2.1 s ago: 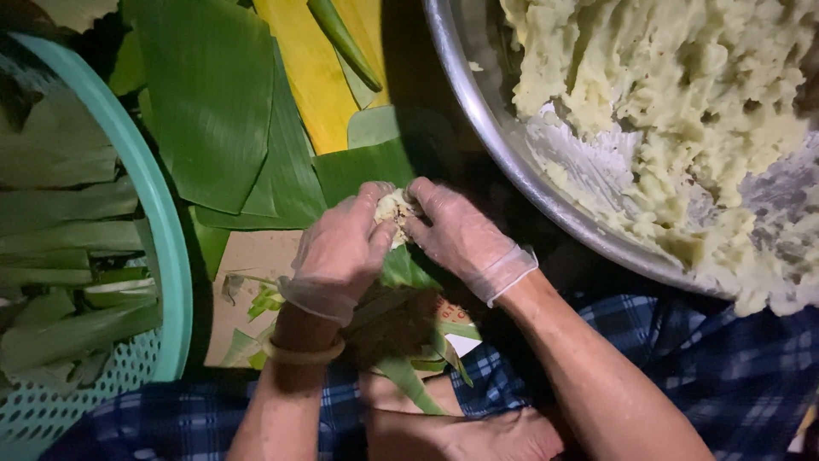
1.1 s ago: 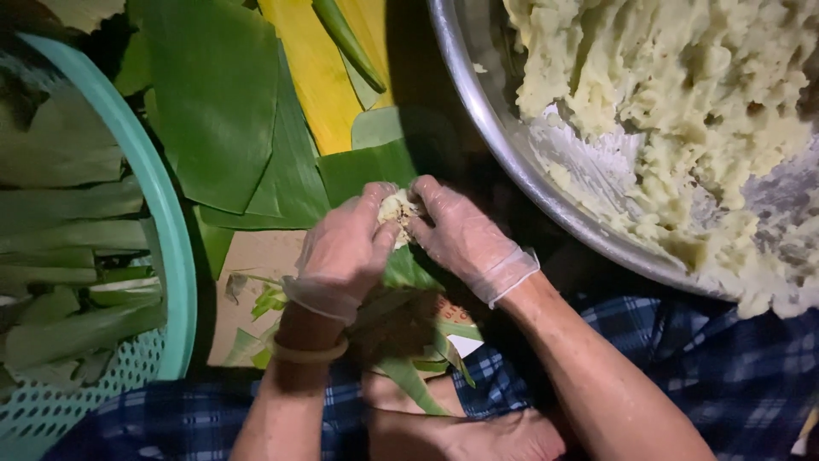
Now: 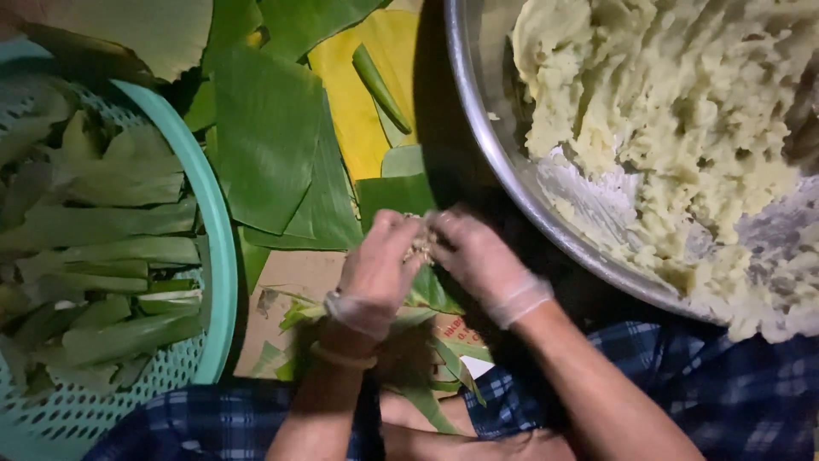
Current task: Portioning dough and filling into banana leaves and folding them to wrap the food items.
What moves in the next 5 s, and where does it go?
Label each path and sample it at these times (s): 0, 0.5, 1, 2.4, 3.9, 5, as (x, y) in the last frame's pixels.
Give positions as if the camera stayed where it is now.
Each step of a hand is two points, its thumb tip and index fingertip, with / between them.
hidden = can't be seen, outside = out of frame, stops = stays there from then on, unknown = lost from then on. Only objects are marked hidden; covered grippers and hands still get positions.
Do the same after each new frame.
green banana leaf wrapper: (403, 230) (403, 230) (403, 230) (389, 249) (377, 247) (396, 269)
pale dough portion: (420, 238) (423, 236) (425, 232) (391, 263) hidden hidden
left hand: (422, 265)/(427, 226) (417, 257)/(422, 228) (422, 261)/(425, 255) (365, 239)/(361, 238) (342, 208)/(351, 183) (366, 265)/(374, 226)
right hand: (430, 255)/(426, 218) (435, 264)/(429, 231) (430, 257)/(434, 245) (368, 230)/(366, 178) (362, 209)/(373, 162) (403, 221)/(393, 195)

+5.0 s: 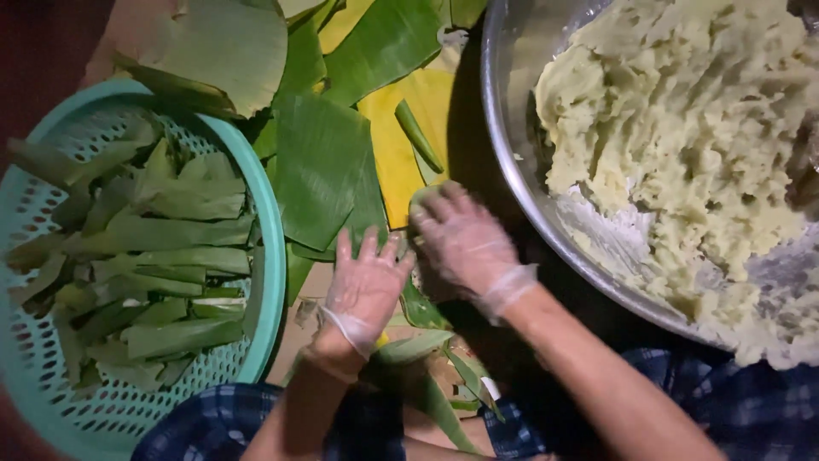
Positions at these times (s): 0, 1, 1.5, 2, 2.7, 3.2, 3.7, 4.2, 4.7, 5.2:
green banana leaf wrapper: (417, 288) (439, 279) (428, 275) (420, 288) (433, 274) (500, 309) (303, 286) (213, 277) stops
pale dough portion: hidden (441, 280) (426, 267) hidden hidden hidden hidden (218, 256) stops
green banana leaf wrapper: (317, 169) (317, 169) (317, 169) (317, 169) (317, 169) (367, 226) (412, 261) (417, 249) (445, 258) (449, 262)
left hand: (388, 283)/(397, 246) (427, 327)/(417, 301) (409, 287)/(405, 291) (395, 287)/(387, 297) (397, 275)/(388, 281) (385, 273)/(393, 245) (171, 276)/(148, 245) (396, 243)/(373, 182) (407, 270)/(387, 254) (416, 271)/(403, 254)
right hand: (426, 243)/(417, 218) (484, 309)/(469, 278) (471, 276)/(464, 235) (393, 258)/(397, 216) (456, 304)/(432, 258) (508, 300)/(494, 287) (299, 284)/(316, 260) (496, 303)/(479, 251) (582, 146)/(568, 125) (633, 228)/(639, 248)

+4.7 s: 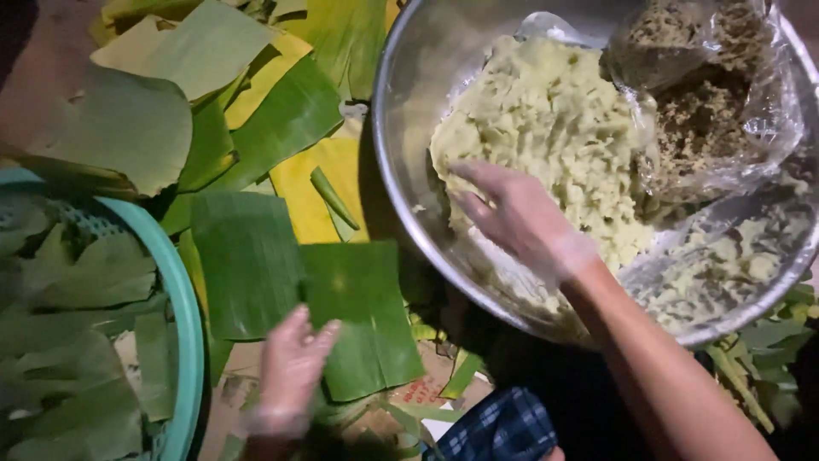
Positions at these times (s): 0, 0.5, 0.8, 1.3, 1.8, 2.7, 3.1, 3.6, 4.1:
green banana leaf wrapper: (358, 318) (366, 319) (380, 323) (361, 314) stops
pale dough portion: hidden hidden (484, 241) (529, 304) (376, 322) (374, 316) (372, 299) (374, 304) (385, 302)
left hand: (329, 331)/(311, 317) (341, 329)/(330, 313) (341, 328)/(334, 308) (365, 327)/(366, 306) (371, 327)/(375, 289) (378, 329)/(373, 305) (378, 325)/(373, 300) (378, 325)/(372, 307) (376, 314)/(379, 295)
right hand: (457, 212)/(447, 194) (519, 269)/(526, 286) (479, 237)/(487, 246) (517, 291)/(508, 276) (373, 322)/(373, 298) (384, 324)/(386, 310) (380, 324)/(371, 292) (391, 324)/(391, 314) (388, 305)/(388, 293)

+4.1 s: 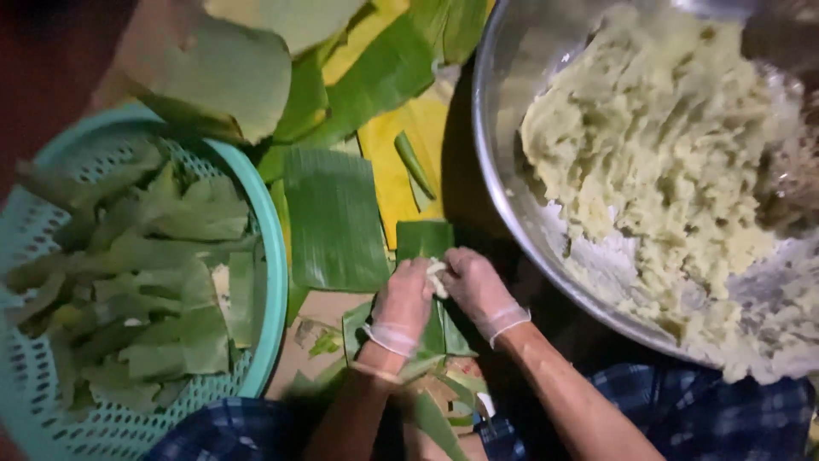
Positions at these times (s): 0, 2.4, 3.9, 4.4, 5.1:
green banana leaf wrapper: (426, 288) (426, 288) (426, 288) (426, 288) (389, 295)
pale dough portion: (436, 277) (435, 285) (417, 282) hidden hidden
left hand: (427, 287)/(431, 269) (422, 302)/(412, 287) (410, 291)/(412, 283) (535, 305)/(547, 284) (580, 216)/(586, 147)
right hand: (439, 280)/(440, 268) (761, 140)/(754, 132) (427, 298)/(421, 280) (458, 291)/(456, 278) (486, 261)/(491, 217)

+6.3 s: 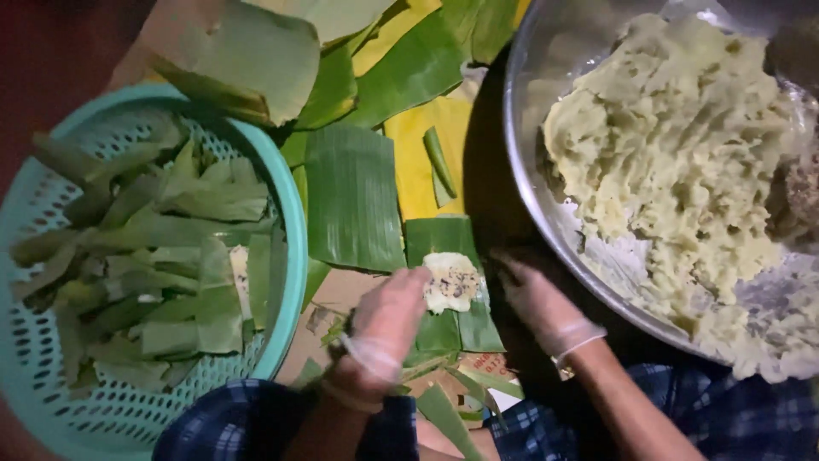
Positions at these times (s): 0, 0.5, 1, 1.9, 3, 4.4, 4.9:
green banana leaf wrapper: (448, 288) (426, 291) (415, 293) (433, 312) (444, 306) (431, 302) (452, 312)
pale dough portion: (450, 282) hidden hidden (427, 305) (443, 296) (443, 296) (460, 315)
left hand: (422, 304)/(429, 280) (390, 299)/(398, 277) (373, 300)/(365, 252) (389, 290)/(396, 289) (418, 267)/(421, 252) (415, 330)/(416, 329) (441, 352)/(427, 329)
right hand: (492, 284)/(490, 264) (400, 270)/(408, 219) (387, 305)/(390, 257) (407, 256)/(418, 217) (469, 270)/(457, 255) (432, 268)/(425, 221) (497, 336)/(496, 324)

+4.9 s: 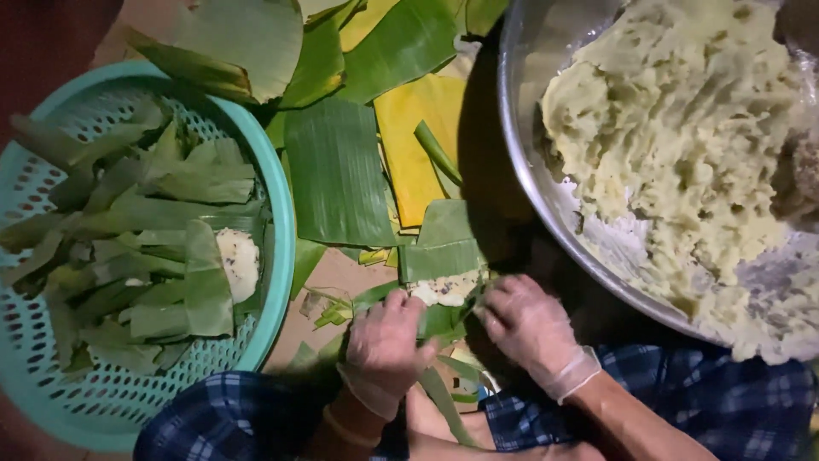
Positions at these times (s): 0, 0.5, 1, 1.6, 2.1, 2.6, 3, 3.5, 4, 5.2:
green banana leaf wrapper: (439, 288) (428, 285) (426, 282) (418, 300) (424, 293) (423, 277) (448, 293) (437, 260) (221, 260) (245, 278)
pale dough portion: (443, 289) (419, 273) hidden hidden hidden (410, 282) (361, 276) (279, 264) (161, 248) hidden
ribbed dark green banana leaf: (338, 174) (338, 174) (338, 174) (338, 174) (338, 174) (338, 174) (338, 174) (338, 174) (338, 174) (398, 267)
left hand: (426, 329)/(412, 305) (409, 289)/(395, 307) (402, 302)/(378, 274) (373, 308)/(364, 317) (388, 295)/(372, 289) (374, 245)/(361, 218) (333, 291)/(329, 251) (214, 290)/(204, 286) (157, 286)/(156, 275) (362, 234)/(346, 203)
right hand: (485, 313)/(484, 302) (462, 278)/(457, 246) (383, 265)/(382, 218) (398, 248)/(400, 208) (393, 258)/(395, 213) (442, 281)/(437, 236) (464, 294)/(463, 269) (444, 263)/(441, 235) (251, 265)/(253, 232) (593, 210)/(614, 217)

